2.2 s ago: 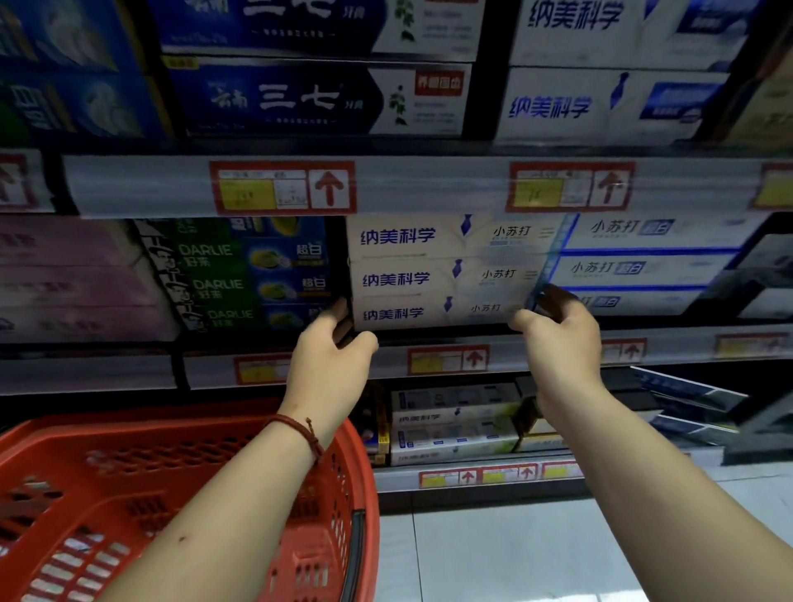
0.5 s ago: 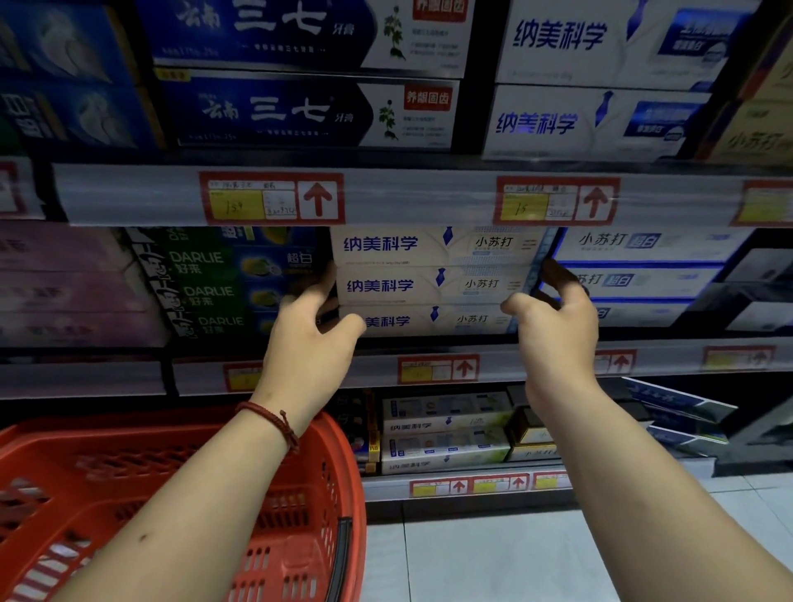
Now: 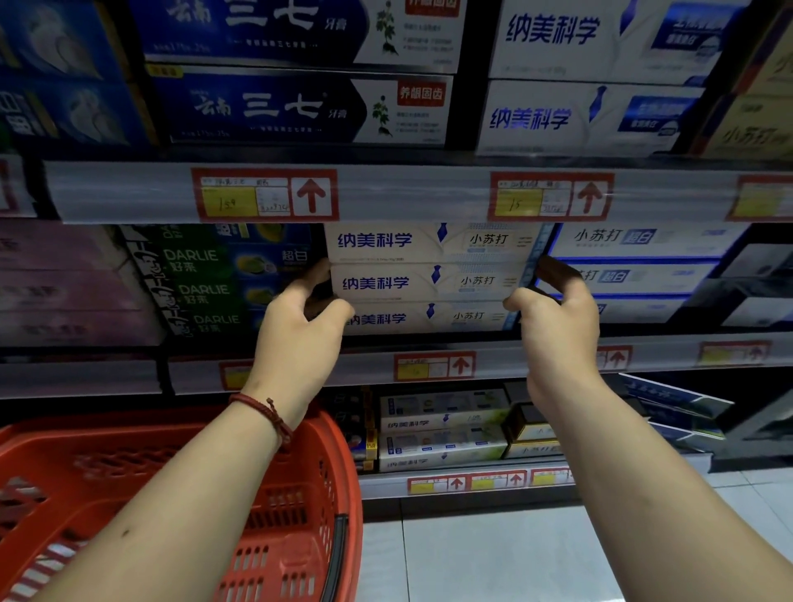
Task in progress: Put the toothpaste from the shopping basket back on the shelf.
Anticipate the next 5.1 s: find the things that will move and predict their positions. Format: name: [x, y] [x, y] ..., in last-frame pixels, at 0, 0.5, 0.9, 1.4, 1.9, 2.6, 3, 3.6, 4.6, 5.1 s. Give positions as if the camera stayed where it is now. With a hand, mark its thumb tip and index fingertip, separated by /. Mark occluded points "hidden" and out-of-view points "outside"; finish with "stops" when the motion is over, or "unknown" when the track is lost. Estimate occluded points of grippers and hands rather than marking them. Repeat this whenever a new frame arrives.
left hand: [347, 301]/[338, 260] [508, 332]/[489, 293] [588, 324]/[565, 298] [598, 325]/[554, 273] [589, 325]/[547, 284] [606, 299]/[562, 255] [605, 291]/[573, 251] [751, 240]/[734, 171] outside/[761, 114] outside/[762, 100]
right hand: [510, 293]/[539, 258] [591, 309]/[611, 270] [678, 330]/[699, 302] [664, 304]/[689, 279] [675, 309]/[696, 280] [692, 292]/[733, 259] [697, 290]/[737, 258] outside outside outside

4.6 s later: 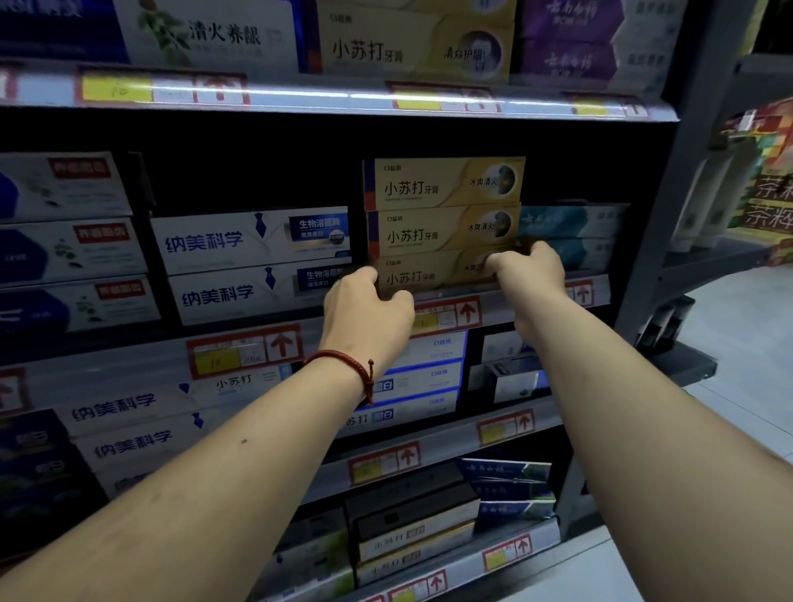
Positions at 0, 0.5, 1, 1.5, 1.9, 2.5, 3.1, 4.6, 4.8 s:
left hand: [395, 289]/[387, 270] [394, 282]/[383, 262] [398, 234]/[390, 222] [336, 260]/[312, 214] [195, 302]/[171, 291] [173, 301]/[163, 311] [154, 300]/[158, 291] outside outside
right hand: [487, 259]/[510, 247] [490, 260]/[505, 245] [491, 227]/[505, 216] [451, 238]/[474, 200] [348, 286]/[346, 271] [316, 290]/[346, 265] [315, 288]/[328, 274] [106, 302]/[75, 288] [105, 301]/[68, 283]

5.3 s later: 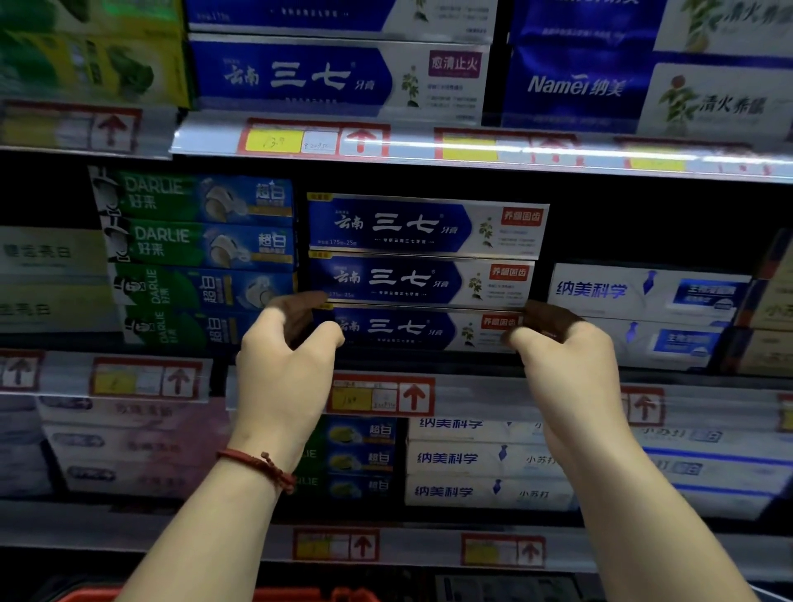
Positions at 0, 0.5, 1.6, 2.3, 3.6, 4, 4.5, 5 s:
left hand: [336, 320]/[332, 292] [352, 310]/[342, 259] [359, 311]/[328, 242] [324, 334]/[306, 270] [144, 329]/[103, 290] [141, 328]/[108, 288] [120, 289]/[81, 243] [134, 283]/[114, 246]
right hand: [512, 334]/[504, 305] [499, 313]/[519, 262] [501, 318]/[524, 253] [463, 331]/[502, 264] [266, 342]/[302, 302] [262, 340]/[264, 342] [249, 309]/[288, 258] [263, 307]/[288, 265]

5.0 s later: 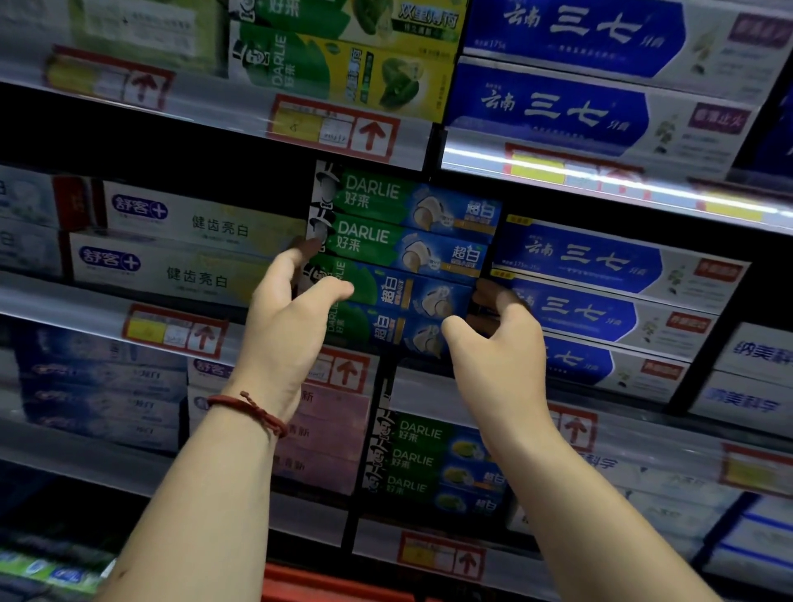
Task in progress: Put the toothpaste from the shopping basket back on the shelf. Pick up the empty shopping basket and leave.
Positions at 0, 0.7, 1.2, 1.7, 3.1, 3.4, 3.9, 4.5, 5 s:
red plastic shopping basket: [310, 590] [310, 590] [310, 590] [310, 590] [310, 590] [310, 590] outside outside outside
left hand: [344, 277]/[322, 237] [350, 258]/[314, 209] [353, 249]/[311, 201] [352, 250]/[310, 203] outside outside outside outside outside
right hand: [455, 318]/[471, 279] [460, 285]/[482, 234] [459, 281]/[467, 243] [456, 292]/[468, 256] outside/[457, 554] outside outside outside outside

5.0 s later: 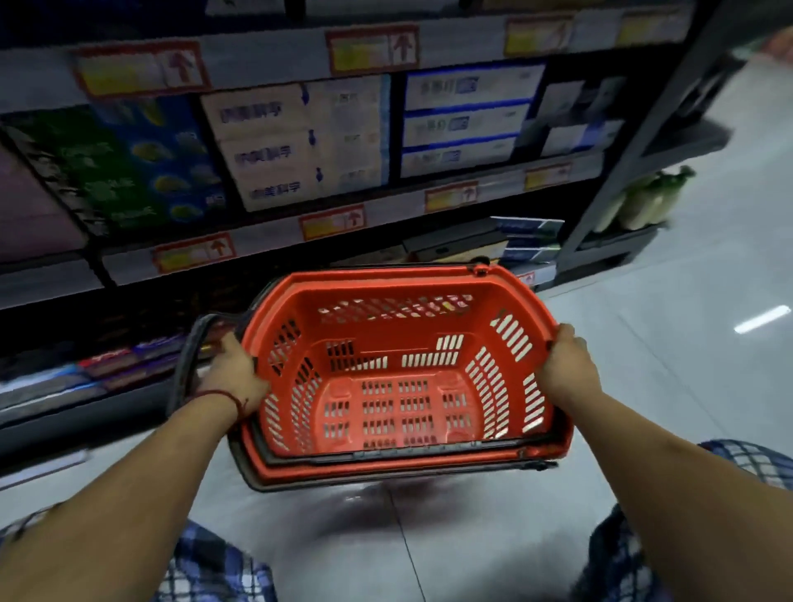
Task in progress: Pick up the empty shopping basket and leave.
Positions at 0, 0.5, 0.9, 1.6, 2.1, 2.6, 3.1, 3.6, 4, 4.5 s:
red plastic shopping basket: [399, 372] [640, 282] hidden hidden outside outside outside outside outside outside
left hand: [267, 386]/[232, 349] [436, 305]/[400, 264] outside outside outside outside outside outside outside outside
right hand: [535, 353]/[554, 338] [766, 373]/outside outside unknown

